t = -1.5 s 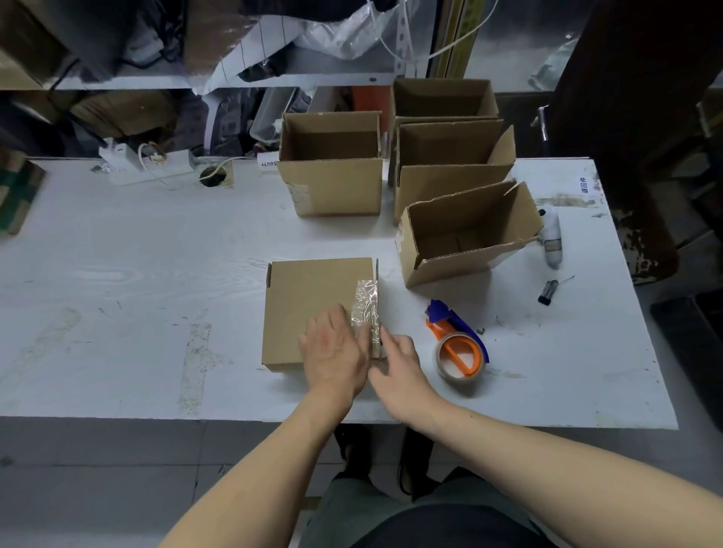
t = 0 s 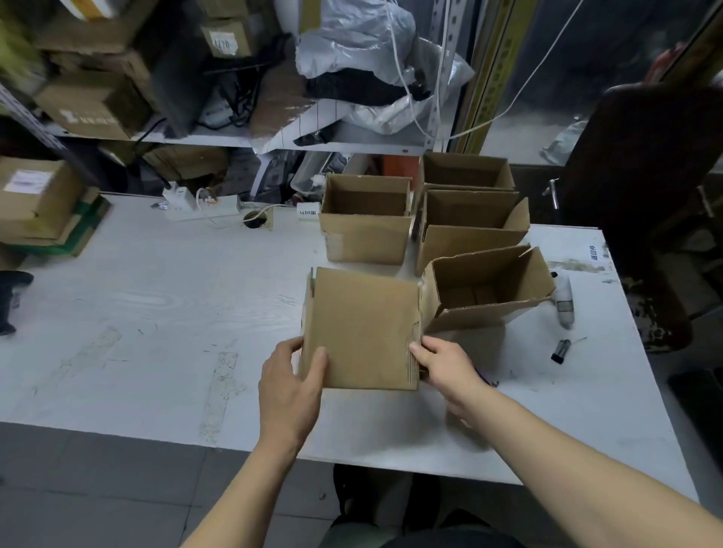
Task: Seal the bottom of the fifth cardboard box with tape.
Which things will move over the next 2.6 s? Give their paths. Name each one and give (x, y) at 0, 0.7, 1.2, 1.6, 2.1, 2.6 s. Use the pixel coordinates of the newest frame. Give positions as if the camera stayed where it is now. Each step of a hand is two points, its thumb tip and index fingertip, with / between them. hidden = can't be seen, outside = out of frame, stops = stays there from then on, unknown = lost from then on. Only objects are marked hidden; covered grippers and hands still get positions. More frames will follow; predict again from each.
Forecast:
brown cardboard box with taped bottom: (361, 329) (356, 325) (359, 341) (352, 337) (363, 355) (363, 359)
left hand: (319, 347)/(308, 337) (344, 347)/(336, 352) (325, 340)/(317, 366) (336, 364)/(294, 346) (336, 383)/(311, 366) (333, 394)/(315, 380)
right hand: (411, 344)/(400, 347) (371, 348)/(372, 331) (409, 327)/(391, 345) (393, 357)/(391, 332) (407, 383)/(407, 381) (405, 395)/(417, 363)

